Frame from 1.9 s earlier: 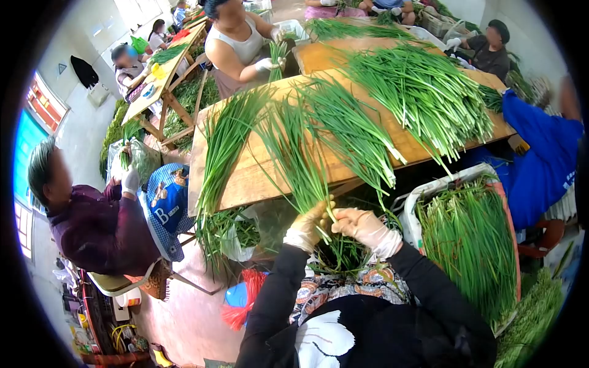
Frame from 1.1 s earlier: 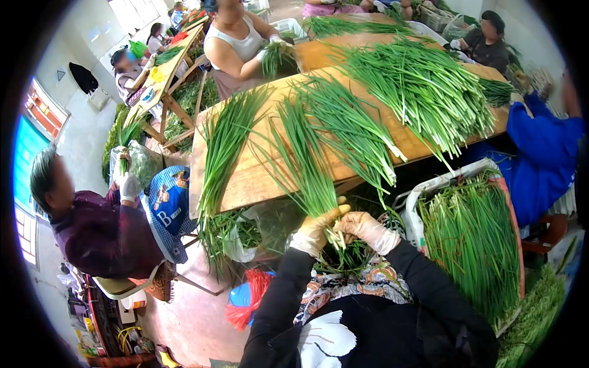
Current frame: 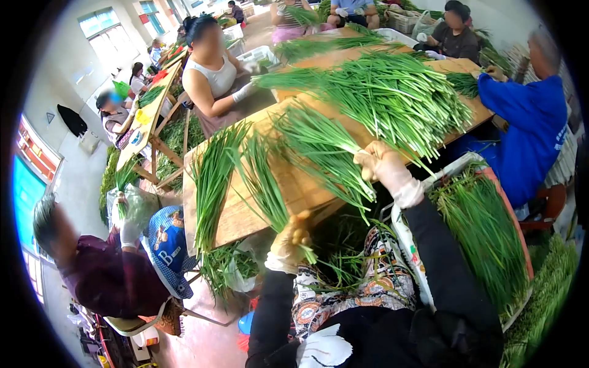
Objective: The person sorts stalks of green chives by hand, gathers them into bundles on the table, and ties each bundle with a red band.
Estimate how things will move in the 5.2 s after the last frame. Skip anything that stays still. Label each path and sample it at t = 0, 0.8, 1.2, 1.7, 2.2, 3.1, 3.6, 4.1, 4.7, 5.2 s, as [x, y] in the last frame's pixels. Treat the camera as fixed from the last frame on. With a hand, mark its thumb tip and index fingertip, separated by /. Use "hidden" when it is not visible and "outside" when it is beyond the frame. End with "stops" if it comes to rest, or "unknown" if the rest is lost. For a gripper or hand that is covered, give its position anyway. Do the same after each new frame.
thick bunch of green chives: [265, 191] [277, 199] [280, 200] [269, 204] [276, 197] [267, 206] [277, 223] [275, 218] [274, 226] [256, 280]
left hand: [287, 219]/[305, 217] [304, 232]/[313, 224] [312, 230]/[314, 228] [296, 226]/[301, 222] [313, 235]/[312, 232] [299, 236]/[300, 223] [295, 259]/[309, 239] [297, 262]/[308, 246] [289, 273]/[301, 257] [235, 331]/[238, 332]
right hand: [355, 154]/[360, 160] [327, 227]/[323, 251] [318, 240]/[324, 237] [357, 275]/[360, 276] [328, 242]/[332, 249] [344, 274]/[350, 273] [283, 217]/[272, 203] [267, 163]/[269, 155] [316, 214]/[302, 195] [339, 195]/[342, 197]

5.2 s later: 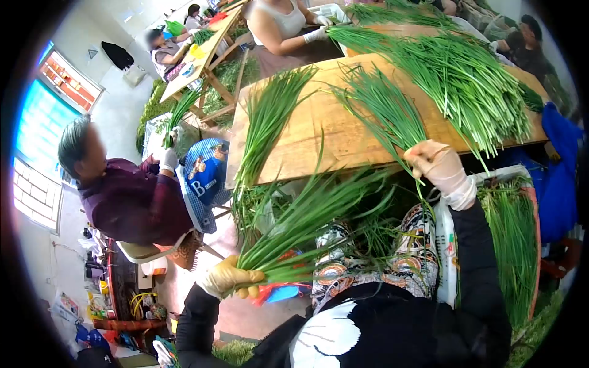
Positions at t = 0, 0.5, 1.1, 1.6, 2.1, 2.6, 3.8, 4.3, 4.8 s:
thick bunch of green chives: [299, 225] [289, 209] [283, 118] [334, 148] [342, 156] [314, 152] [332, 151] [336, 155] [344, 164]
left hand: [260, 276]/[262, 278] [260, 259]/[261, 256] [319, 159]/[323, 146] [356, 197]/[366, 190] [372, 202]/[375, 197] [356, 194]/[353, 184] [364, 193]/[368, 188] [372, 199]/[373, 189] [373, 208]/[375, 192]
right hand: [410, 157]/[412, 160] [353, 235]/[339, 201] [407, 181]/[425, 171] [390, 193]/[390, 199] [377, 212]/[375, 220] [401, 263]/[415, 266] [380, 211]/[378, 218] [381, 209]/[374, 219] [391, 215]/[379, 221]

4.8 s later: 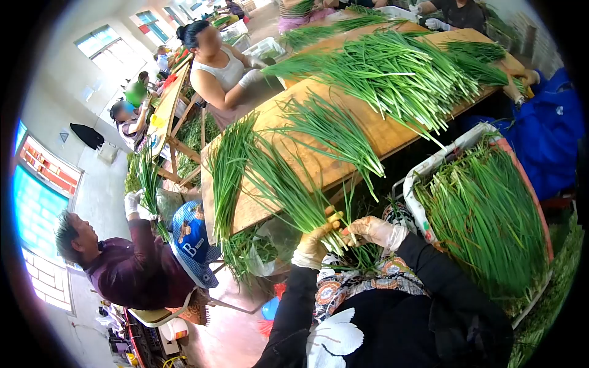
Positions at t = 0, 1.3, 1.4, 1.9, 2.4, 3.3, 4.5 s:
thick bunch of green chives: [293, 195] [279, 185] [280, 186] [265, 190] [281, 188] [292, 186] [295, 182]
left hand: [330, 226]/[331, 210] [314, 216]/[311, 205] [317, 213]/[313, 207] [288, 213]/[299, 201] [318, 214]/[318, 203] [327, 217]/[325, 215] [326, 215]/[329, 206]
right hand: [352, 225]/[344, 234] [363, 248]/[366, 240] [362, 242]/[361, 236] [370, 160]/[381, 157] [339, 212]/[345, 210] [332, 238]/[335, 228] [329, 229]/[333, 226]

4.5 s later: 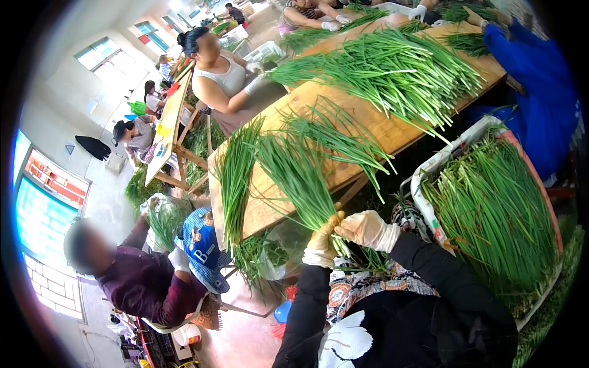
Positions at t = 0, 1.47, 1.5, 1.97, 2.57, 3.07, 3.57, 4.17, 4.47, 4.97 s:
thick bunch of green chives: [302, 186] [309, 185] [309, 185] [297, 192] [344, 182] [328, 241] [327, 23] [350, 82] [344, 98] hidden
loose bunch of green chives: [348, 143] [348, 143] [348, 143] [348, 143] [348, 143] [348, 143] [321, 134] [309, 152] [317, 167] [321, 134]
left hand: [334, 218]/[336, 208] [343, 218]/[346, 212] [344, 218]/[346, 211] [335, 226]/[331, 219] [361, 262]/[347, 235] [266, 231]/[267, 215] [357, 164]/[345, 145] [358, 189]/[346, 167] [311, 210]/[303, 205] [318, 207]/[325, 200]
right hand: [337, 231]/[341, 229] [347, 230]/[356, 234] [348, 232]/[356, 232] [377, 256]/[389, 248] [350, 240]/[342, 237] [399, 260]/[389, 253] [375, 62]/[379, 39] [386, 123]/[383, 93] [357, 169]/[372, 170] [344, 160]/[343, 166]

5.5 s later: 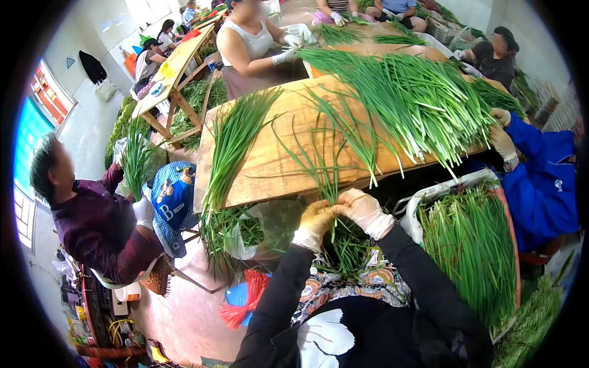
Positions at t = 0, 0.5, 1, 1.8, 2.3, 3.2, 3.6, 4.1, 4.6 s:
loose bunch of green chives: [356, 136] [356, 136] [349, 128] [350, 136] [349, 140] [353, 137] [353, 137] [356, 138] [371, 145]
thin bunch of green chives: [324, 175] [325, 180] [299, 172] [319, 179] [296, 210] [314, 183] [292, 231] [253, 149] [342, 168]
left hand: [333, 211]/[327, 202] [333, 212]/[332, 205] [312, 205]/[321, 194] [326, 203]/[332, 198] [314, 217]/[318, 212] [329, 214]/[331, 206] [275, 253]/[275, 254] [232, 199]/[267, 198] [348, 198]/[353, 194]
right hand: [336, 210]/[342, 198] [395, 175]/[385, 160] [351, 182]/[353, 178] [342, 228]/[347, 215] [356, 186]/[349, 191] [340, 234]/[342, 244] [390, 167]/[393, 176] [369, 181]/[380, 181] [364, 223]/[353, 239]

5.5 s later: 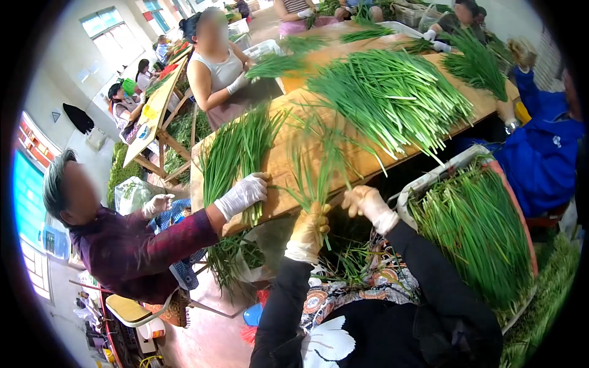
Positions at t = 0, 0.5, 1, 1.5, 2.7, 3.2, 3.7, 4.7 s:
thin bunch of green chives: [313, 175] [309, 177] [270, 147] [316, 168] [312, 175] [347, 171] [361, 28] [371, 232]
leafy bunch of green chives: [255, 156] [255, 156] [255, 156] [255, 156] [255, 156] [255, 156] [247, 166] [299, 195]
left hand: [318, 213]/[324, 204] [320, 211]/[323, 203] [275, 194]/[287, 170] [310, 199]/[333, 193] [338, 209]/[344, 203] [330, 214]/[321, 211] [268, 201]/[226, 184] [258, 237]/[269, 215]
right hand: [348, 190]/[347, 202] [349, 178]/[357, 170] [365, 242]/[356, 239] [414, 222]/[401, 217] [347, 223]/[349, 225] [359, 215]/[349, 212] [366, 61]/[349, 57] [411, 233]/[411, 227]

